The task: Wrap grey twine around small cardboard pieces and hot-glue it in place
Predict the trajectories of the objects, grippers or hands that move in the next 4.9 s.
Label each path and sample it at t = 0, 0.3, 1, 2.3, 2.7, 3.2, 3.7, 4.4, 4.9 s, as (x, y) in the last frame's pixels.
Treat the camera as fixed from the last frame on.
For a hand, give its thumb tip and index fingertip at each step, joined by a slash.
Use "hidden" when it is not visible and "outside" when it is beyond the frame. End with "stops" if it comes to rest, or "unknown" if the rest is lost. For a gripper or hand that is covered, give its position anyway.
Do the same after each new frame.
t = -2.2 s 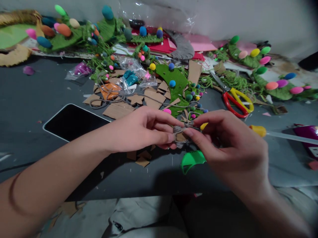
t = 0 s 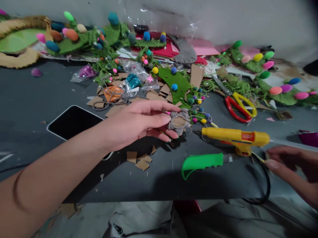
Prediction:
cardboard piece wrapped in grey twine: (179, 122) (173, 119) (178, 125) (179, 127) (178, 127) (179, 128) (178, 125) (178, 127) (180, 128)
yellow hot glue gun: (239, 138) (240, 138) hidden (253, 156) (252, 156) (246, 155) (291, 136) (260, 123) (252, 124)
left hand: (172, 118)/(180, 111) (171, 114)/(172, 112) (179, 122)/(176, 120) (178, 124)/(176, 121) (179, 123)/(177, 121) (180, 124)/(177, 122) (179, 120)/(175, 120) (180, 122)/(176, 122) (180, 124)/(178, 121)

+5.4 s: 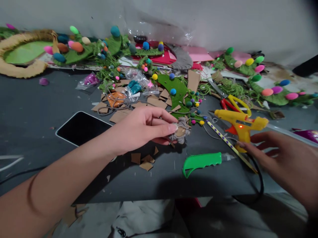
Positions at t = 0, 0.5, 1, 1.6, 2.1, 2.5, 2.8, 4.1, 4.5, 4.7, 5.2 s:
right hand: (241, 144)/(250, 142) (227, 146)/(228, 139) (198, 136)/(190, 132) (196, 139)/(187, 134) (198, 135)/(189, 133) (197, 134)/(188, 127) (195, 134)/(189, 133) (201, 142)/(190, 134) (215, 133)/(209, 130) (215, 121)/(212, 120) (210, 117)/(201, 107)

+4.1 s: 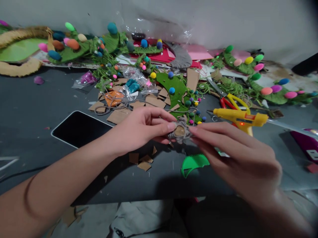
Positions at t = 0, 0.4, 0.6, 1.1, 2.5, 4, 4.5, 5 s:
cardboard piece wrapped in grey twine: (179, 131) (178, 128) (178, 128) (179, 129) (177, 120) (181, 127) (180, 129) (179, 129)
left hand: (180, 126)/(178, 124) (179, 124)/(176, 122) (178, 124)/(176, 122) (180, 124)/(179, 122) (177, 116)/(173, 115) (184, 126)/(178, 121) (181, 126)/(180, 119) (181, 127)/(180, 120)
right hand: (201, 142)/(190, 134) (215, 133)/(209, 130) (215, 121)/(212, 120) (210, 116)/(201, 106) (192, 136)/(189, 132) (193, 128)/(188, 123) (189, 130)/(185, 127) (187, 131)/(180, 131)

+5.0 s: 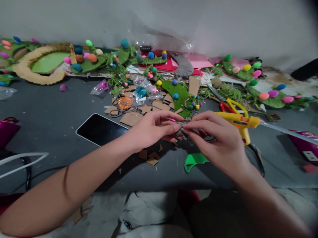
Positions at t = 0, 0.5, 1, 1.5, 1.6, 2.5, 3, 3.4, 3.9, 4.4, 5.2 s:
cardboard piece wrapped in grey twine: (182, 129) (183, 128) (182, 127) (182, 126) (182, 127) (184, 128) (183, 125) (183, 127) (185, 130) (185, 134) (185, 136)
left hand: (184, 127)/(184, 121) (182, 125)/(183, 120) (182, 124)/(182, 119) (183, 124)/(182, 119) (184, 124)/(182, 119) (185, 129)/(182, 121) (183, 125)/(180, 118) (183, 128)/(180, 121) (186, 130)/(183, 124) (187, 133)/(186, 128) (188, 135)/(188, 130)
right hand: (189, 131)/(184, 130) (200, 137)/(191, 130) (193, 141)/(183, 131) (193, 142)/(182, 130) (194, 142)/(182, 130) (197, 135)/(196, 121) (194, 135)/(192, 131) (196, 130)/(194, 133) (190, 134)/(191, 128) (190, 132)/(190, 129) (191, 133)/(189, 132)

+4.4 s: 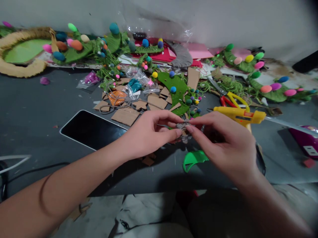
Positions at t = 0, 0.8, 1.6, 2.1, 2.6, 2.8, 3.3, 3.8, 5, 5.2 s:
left hand: (186, 131)/(185, 125) (187, 134)/(187, 128) (187, 132)/(184, 127) (187, 129)/(186, 126) (188, 130)/(191, 128) (189, 130)/(191, 129) (187, 128)/(185, 125) (186, 132)/(188, 118) (187, 133)/(186, 123) (188, 129)/(185, 125)
right hand: (190, 130)/(190, 126) (191, 131)/(188, 130) (201, 121)/(206, 134) (195, 130)/(198, 126) (188, 131)/(192, 129) (189, 130)/(192, 131) (207, 120)/(200, 119) (198, 130)/(193, 129) (193, 135)/(191, 137) (193, 136)/(191, 139)

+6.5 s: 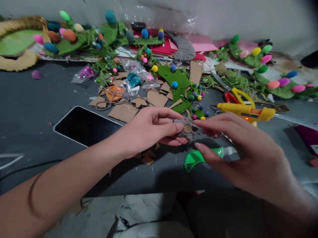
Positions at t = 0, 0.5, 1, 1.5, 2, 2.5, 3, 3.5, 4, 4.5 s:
cardboard piece wrapped in grey twine: (186, 129) (180, 118) (170, 111) (171, 112) (171, 113) (169, 113) (168, 115) (168, 113) stops
left hand: (187, 126)/(187, 121) (179, 115)/(182, 108) (165, 108)/(168, 103) (168, 110)/(170, 106) stops
right hand: (200, 146)/(197, 124) (197, 128)/(193, 113) (203, 115)/(208, 132) (180, 127)/(182, 115) (183, 115)/(174, 112) (178, 112)/(170, 110) (177, 112)/(170, 109) (178, 114)/(167, 111) (179, 113)/(170, 115) (181, 119)/(170, 116)

